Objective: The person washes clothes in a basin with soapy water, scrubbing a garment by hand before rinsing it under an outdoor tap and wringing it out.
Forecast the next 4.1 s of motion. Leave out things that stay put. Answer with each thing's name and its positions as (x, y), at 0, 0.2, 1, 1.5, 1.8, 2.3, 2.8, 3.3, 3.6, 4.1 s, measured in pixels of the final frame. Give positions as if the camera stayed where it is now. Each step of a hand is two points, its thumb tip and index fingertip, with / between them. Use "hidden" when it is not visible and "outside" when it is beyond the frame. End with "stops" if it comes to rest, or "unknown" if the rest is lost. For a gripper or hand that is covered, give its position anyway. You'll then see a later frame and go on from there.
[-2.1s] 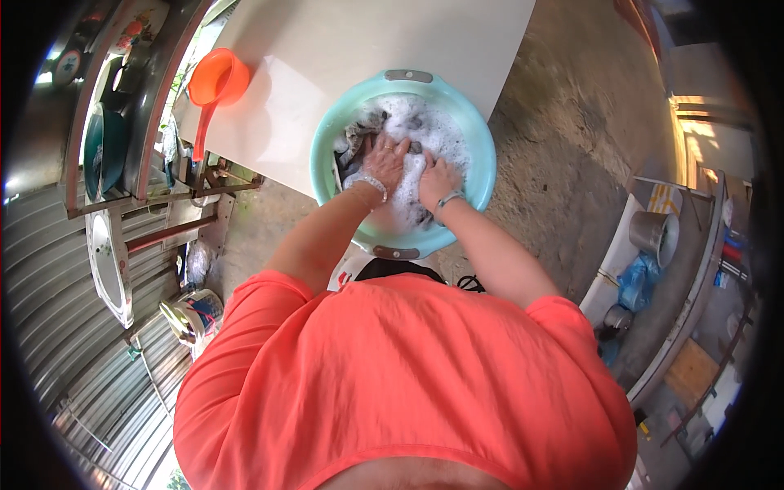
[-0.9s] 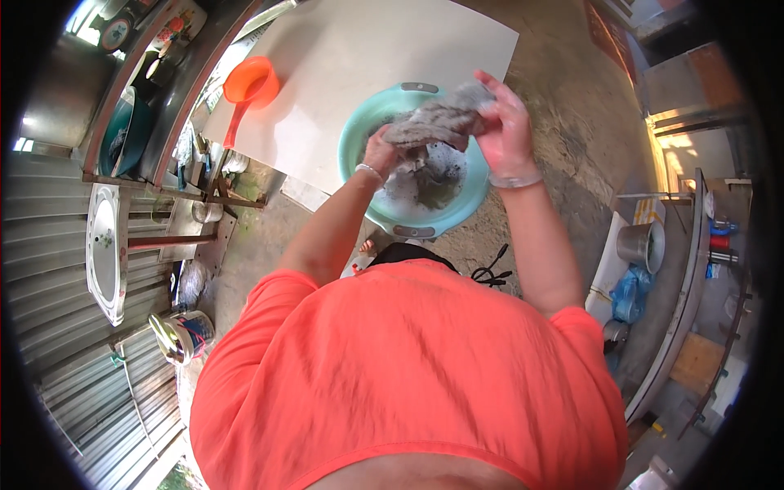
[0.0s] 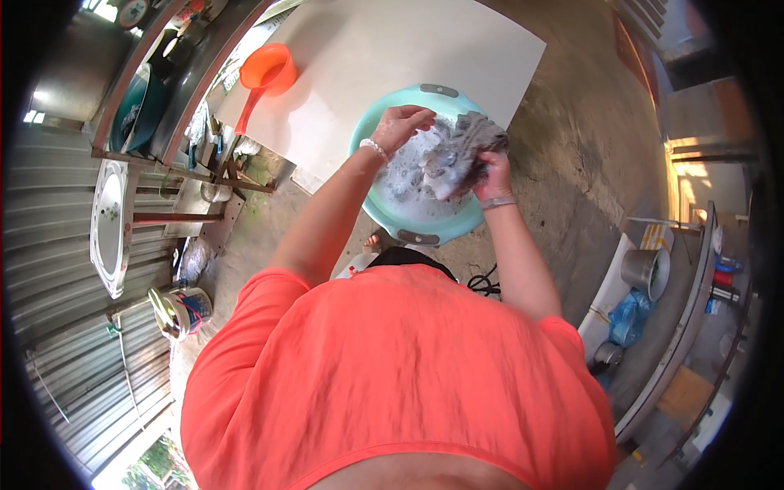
gray-brown textured cloth: (463, 153) (462, 149) (447, 163) (460, 155) (451, 168) (456, 157) (445, 118) (463, 137) (465, 146) (468, 162)
left hand: (433, 118)/(435, 121) (431, 126)/(450, 137) (445, 155)/(467, 171) (431, 143)/(474, 174) (453, 167)/(461, 183) (465, 184)/(443, 181) (425, 103)/(450, 117) (469, 142)/(467, 127) (503, 185)/(505, 178) (509, 198)/(507, 199)
right hand: (479, 150)/(476, 131) (488, 139)/(468, 124) (464, 142)/(466, 116) (519, 130)/(475, 110) (464, 137)/(463, 133) (450, 140)/(454, 134) (448, 109)/(456, 96) (475, 142)/(462, 135) (480, 150)/(473, 151) (463, 148)/(462, 149)

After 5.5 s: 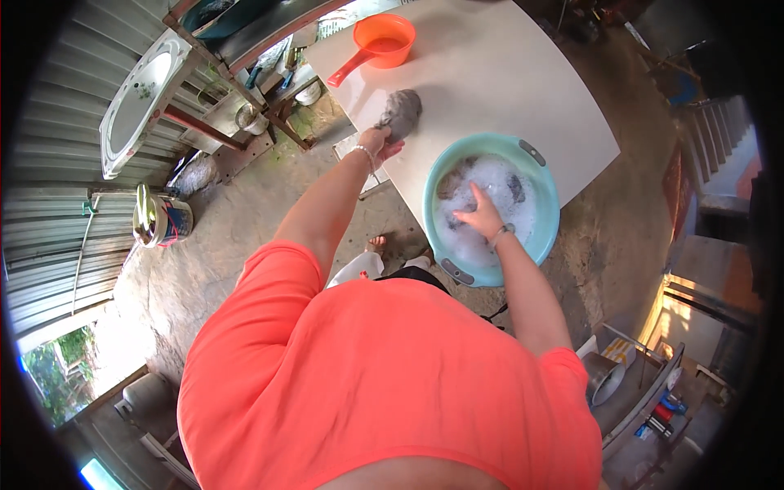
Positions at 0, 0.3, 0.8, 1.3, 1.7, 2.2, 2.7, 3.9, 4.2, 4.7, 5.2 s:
small off-white cloth: hidden hidden hidden hidden (480, 225) (471, 222) (462, 218) (466, 166) (467, 153) (421, 145) (418, 147)
purple-gray garment: (490, 190) (487, 196) (474, 189) (486, 197) (489, 193) (496, 213) (496, 220) (491, 196) (489, 213) (485, 202) (489, 207)
left hand: (388, 125)/(392, 134) (387, 152)/(382, 144) (452, 161)/(483, 183) (467, 176)/(482, 188) (477, 196)/(478, 189) (465, 232)/(485, 216) (468, 196)/(472, 193) (495, 189)/(501, 201) (453, 120)/(452, 129) (405, 148)/(402, 144) (428, 137)/(422, 130)
right hand: (457, 212)/(472, 184) (476, 218)/(480, 200) (469, 205)/(465, 191) (463, 216)/(463, 197) (501, 217)/(498, 212) (514, 205)/(507, 204) (519, 198)/(520, 197) (496, 189)/(494, 199) (509, 194)/(523, 194) (485, 219)/(499, 207) (517, 202)/(518, 204)

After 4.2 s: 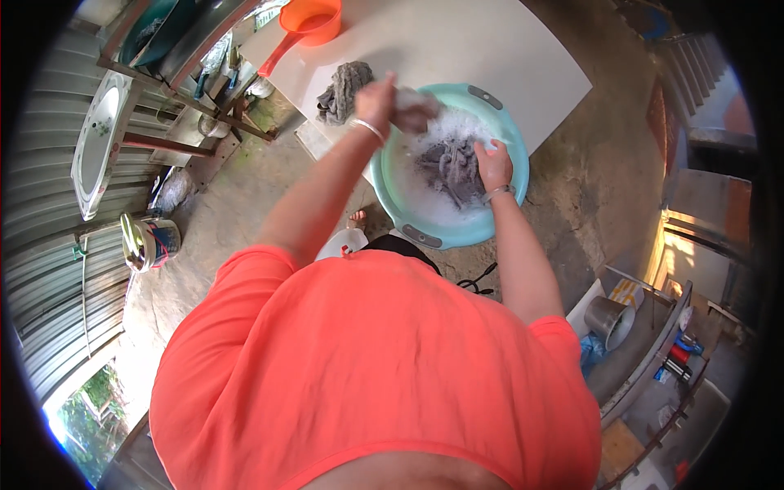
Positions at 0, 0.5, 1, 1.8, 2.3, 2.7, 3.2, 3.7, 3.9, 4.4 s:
small off-white cloth: (414, 110) (371, 112) (364, 115) stops
purple-gray garment: (456, 169) (451, 158) (454, 163) (437, 146) (456, 161) (437, 156) (429, 146) (426, 146) (440, 156) (437, 161)
left hand: (394, 79)/(396, 89) (355, 119)/(352, 115) (374, 102)/(368, 97) (442, 142)/(456, 152) (431, 134)/(430, 135) (428, 152)/(420, 141) (437, 134)/(464, 147) (438, 135)/(455, 142) (442, 139)/(455, 145) (448, 153)/(455, 159)
right hand: (473, 146)/(490, 143) (453, 176)/(466, 161) (483, 153)/(485, 154) (419, 156)/(435, 149) (494, 169)/(499, 174) (456, 188)/(461, 165) (453, 167)/(440, 149) (429, 153)/(433, 145) (450, 144)/(451, 140) (444, 156)/(447, 153)

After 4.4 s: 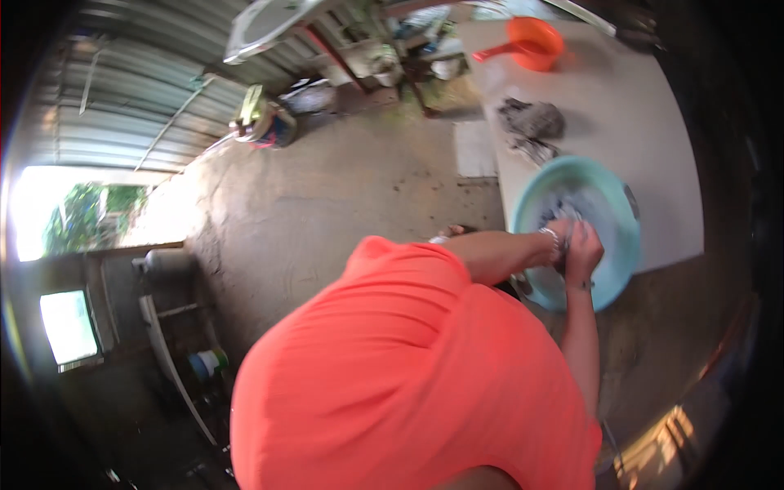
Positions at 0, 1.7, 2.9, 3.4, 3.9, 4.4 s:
purple-gray garment: (565, 227) (565, 235) (570, 253) (574, 253) (562, 229) (572, 247)
left hand: (574, 227)/(575, 236) (576, 194)/(587, 219) (591, 224)/(578, 228) (588, 279)/(590, 274) (576, 196)/(585, 214) (587, 227)/(586, 240)
right hand: (577, 225)/(580, 225) (569, 235)/(576, 222) (594, 240)/(594, 239) (596, 251)/(595, 243) (555, 240)/(558, 222) (589, 228)/(591, 237)

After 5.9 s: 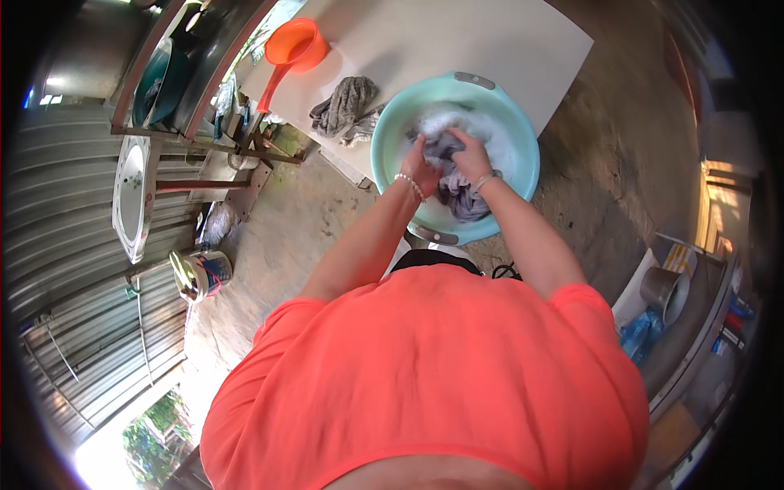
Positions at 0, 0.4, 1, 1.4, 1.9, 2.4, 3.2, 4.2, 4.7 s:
purple-gray garment: (451, 171) (444, 167) (462, 173) (452, 171) (446, 161) (444, 160) (444, 178) (438, 151) (430, 155)
left hand: (421, 134)/(437, 145) (435, 145)/(441, 136) (426, 134)/(442, 142) (434, 129)/(437, 133) (404, 150)/(407, 147) (404, 129)/(429, 136) (429, 142)/(438, 144) (419, 146)/(435, 157) (424, 131)/(433, 135)
right hand: (453, 154)/(452, 135) (410, 184)/(406, 169) (422, 160)/(427, 160) (457, 131)/(464, 140) (456, 165)/(459, 148) (421, 168)/(410, 159) (443, 137)/(445, 143) (450, 158)/(443, 139) (402, 182)/(403, 174)

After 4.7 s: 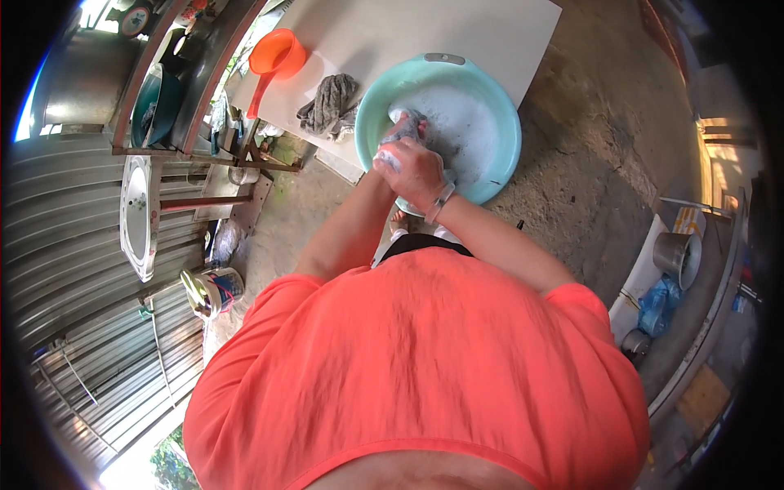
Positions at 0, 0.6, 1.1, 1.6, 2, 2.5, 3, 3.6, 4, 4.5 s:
purple-gray garment: (412, 135) (437, 144) (435, 140) (454, 151) (457, 137) (454, 147) (452, 153) (439, 134) (446, 129) (478, 141)
left hand: (405, 116)/(414, 118) (391, 128)/(397, 132) (430, 139)/(458, 162) (405, 107)/(444, 110) (429, 124)/(450, 122) (436, 124)/(461, 130) (454, 156)/(452, 144) (407, 116)/(436, 113) (457, 133)/(444, 114) (483, 159)/(483, 152)
right hand: (384, 161)/(384, 153) (450, 120)/(471, 109) (444, 130)/(455, 112) (462, 168)/(457, 143) (482, 110)/(477, 97) (486, 116)/(461, 108) (449, 141)/(444, 120) (451, 118)/(455, 108) (471, 116)/(449, 116) (467, 116)/(457, 122)

